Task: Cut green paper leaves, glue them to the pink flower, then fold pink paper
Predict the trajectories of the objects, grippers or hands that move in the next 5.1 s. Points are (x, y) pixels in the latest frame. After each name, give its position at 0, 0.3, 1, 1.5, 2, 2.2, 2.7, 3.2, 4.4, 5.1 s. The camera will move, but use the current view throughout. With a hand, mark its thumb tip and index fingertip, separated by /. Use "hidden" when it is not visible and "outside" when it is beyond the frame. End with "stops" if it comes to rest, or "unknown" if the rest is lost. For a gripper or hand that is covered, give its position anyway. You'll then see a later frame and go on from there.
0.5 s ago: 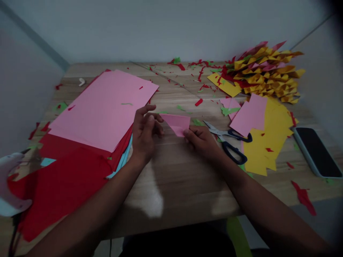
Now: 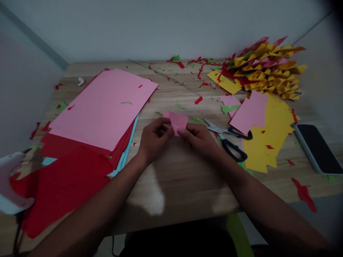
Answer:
folded pink paper piece: (176, 122) (174, 127) (171, 126) (180, 131) (177, 136) (175, 136) (175, 138) (177, 139) (207, 173) (204, 191)
left hand: (173, 129)/(173, 125) (172, 132)/(167, 133) (164, 117)/(161, 117) (178, 128)/(169, 130) (171, 125)/(169, 134) (171, 124)/(167, 136) (173, 124)/(169, 135) (175, 126)/(172, 131) (191, 166)/(188, 167) (184, 184)/(190, 179)
right hand: (177, 132)/(183, 140) (171, 143)/(177, 119) (182, 129)/(182, 121) (179, 129)/(181, 126) (179, 138)/(174, 132) (179, 139)/(171, 133) (179, 141)/(169, 135) (178, 128)/(180, 137) (206, 167)/(201, 169) (208, 187)/(197, 184)

